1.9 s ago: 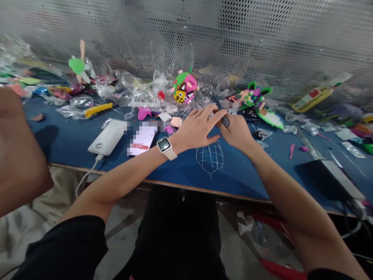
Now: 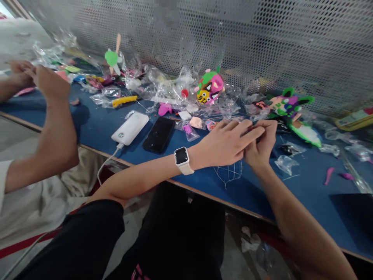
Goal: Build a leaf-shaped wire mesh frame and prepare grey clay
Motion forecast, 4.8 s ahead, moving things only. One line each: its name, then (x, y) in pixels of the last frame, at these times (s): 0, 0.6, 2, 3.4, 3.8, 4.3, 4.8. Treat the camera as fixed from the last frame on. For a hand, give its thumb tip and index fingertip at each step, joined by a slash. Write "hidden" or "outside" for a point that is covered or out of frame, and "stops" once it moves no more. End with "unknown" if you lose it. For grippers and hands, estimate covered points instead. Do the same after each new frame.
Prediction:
grey clay lump: hidden (233, 124) (234, 133) (242, 124) (236, 121) stops
left hand: (241, 145)/(261, 132) (227, 128)/(238, 119) (240, 138)/(234, 133) (243, 133)/(228, 135) (240, 135)/(223, 132) (239, 130)/(232, 120) (240, 130)/(231, 129)
right hand: (249, 131)/(252, 129) (229, 135)/(236, 116) (236, 139)/(231, 113) (249, 121)/(243, 125) (235, 130)/(233, 125) (239, 128)/(233, 122) (233, 131)/(239, 120)

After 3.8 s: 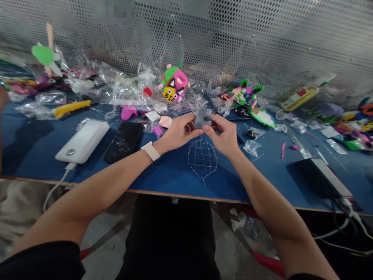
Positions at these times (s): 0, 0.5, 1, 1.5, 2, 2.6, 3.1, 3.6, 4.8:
grey clay lump: (202, 118) (202, 116) (203, 119) (200, 128) (200, 126) (201, 129) (203, 120) (205, 121) (202, 120)
left hand: (208, 132)/(193, 130) (206, 127)/(199, 118) (206, 126)/(200, 126) (202, 127)/(192, 131) (203, 123)/(196, 130) (201, 120)/(191, 132) (202, 122)/(202, 122) (201, 125)/(206, 119) (200, 123)/(196, 125)
right hand: (202, 127)/(201, 122) (205, 125)/(200, 119) (201, 128)/(205, 117) (206, 122)/(204, 130) (200, 128)/(200, 121) (199, 128)/(200, 119) (206, 123)/(203, 121) (207, 122)/(207, 119) (201, 127)/(201, 116)

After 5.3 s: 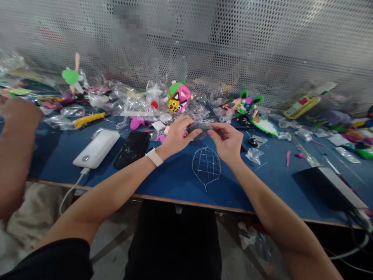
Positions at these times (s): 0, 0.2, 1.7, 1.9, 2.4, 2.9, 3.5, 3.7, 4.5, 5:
grey clay lump: (199, 130) (199, 132) (199, 136) (201, 138) (203, 139) (203, 132) (202, 125) (201, 126) (206, 123) (209, 131)
left hand: (202, 129)/(193, 132) (203, 130)/(194, 134) (205, 136)/(205, 133) (206, 133)/(204, 134) (208, 135)/(200, 137) (205, 128)/(197, 133) (202, 129)/(192, 135) (203, 130)/(194, 135) (206, 135)/(199, 138) (204, 136)/(197, 139)
right hand: (207, 130)/(208, 125) (206, 132)/(207, 129) (205, 134)/(201, 129) (205, 135)/(203, 133) (207, 130)/(205, 130) (206, 130)/(207, 130) (206, 132)/(207, 133) (205, 131)/(207, 136) (208, 128)/(211, 132) (204, 132)/(203, 134)

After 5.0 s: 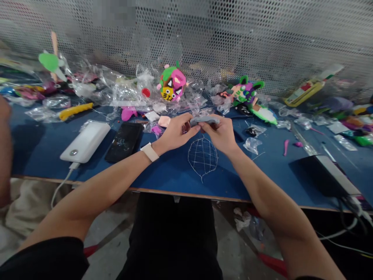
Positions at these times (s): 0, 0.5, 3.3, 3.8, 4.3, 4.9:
grey clay lump: (204, 121) (204, 119) (214, 122) (218, 120) (227, 116) (234, 122)
right hand: (199, 123)/(198, 125) (201, 121)/(204, 122) (216, 122)/(206, 118) (213, 121)/(208, 116) (224, 117)/(221, 115) (231, 125)/(228, 122)

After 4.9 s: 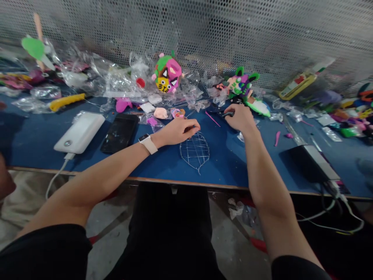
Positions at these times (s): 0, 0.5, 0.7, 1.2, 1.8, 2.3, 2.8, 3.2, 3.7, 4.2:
grey clay lump: (228, 114) (211, 121) (203, 128) (203, 132) stops
dark blue wire cutters: hidden hidden hidden (220, 110) (222, 112) (231, 78) (204, 95) (200, 97) (195, 108) (193, 109)
long thin wire: hidden hidden hidden hidden hidden (201, 36) (204, 48) (206, 57) (208, 68) (209, 68)
left hand: (198, 129)/(199, 132) (198, 128)/(196, 133) (194, 118)/(197, 116) (180, 105)/(185, 102) (182, 102)/(184, 99) (179, 65)/(181, 69) (192, 99)/(197, 97) (183, 90)/(190, 83) (185, 110)/(192, 95) (186, 111)/(191, 99)
right hand: (227, 117)/(224, 114) (211, 111)/(209, 106) (204, 121)/(201, 111) (217, 116)/(220, 107) (221, 115)/(223, 106) (233, 92)/(226, 88) (207, 107)/(204, 100) (203, 110)/(201, 105) (197, 117)/(195, 111) (195, 118)/(193, 112)

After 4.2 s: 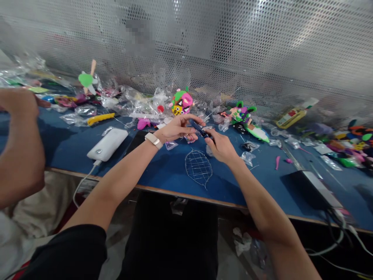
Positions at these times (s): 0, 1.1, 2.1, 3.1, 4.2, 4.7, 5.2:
dark blue wire cutters: (202, 131) (202, 132) (202, 132) (209, 128) (210, 127) (216, 132) (223, 126)
long thin wire: (217, 103) (218, 103) (217, 97) (202, 123) hidden hidden hidden
left hand: (198, 132)/(202, 123) (195, 134)/(201, 122) (196, 136)/(202, 124) (199, 124)/(200, 123) (195, 123)/(202, 120) (193, 123)/(203, 120) (190, 125)/(201, 120)
right hand: (204, 138)/(201, 133) (204, 139)/(200, 133) (205, 138)/(201, 131) (218, 130)/(205, 138) (219, 125)/(208, 139) (222, 130)/(208, 143) (220, 130)/(228, 125)

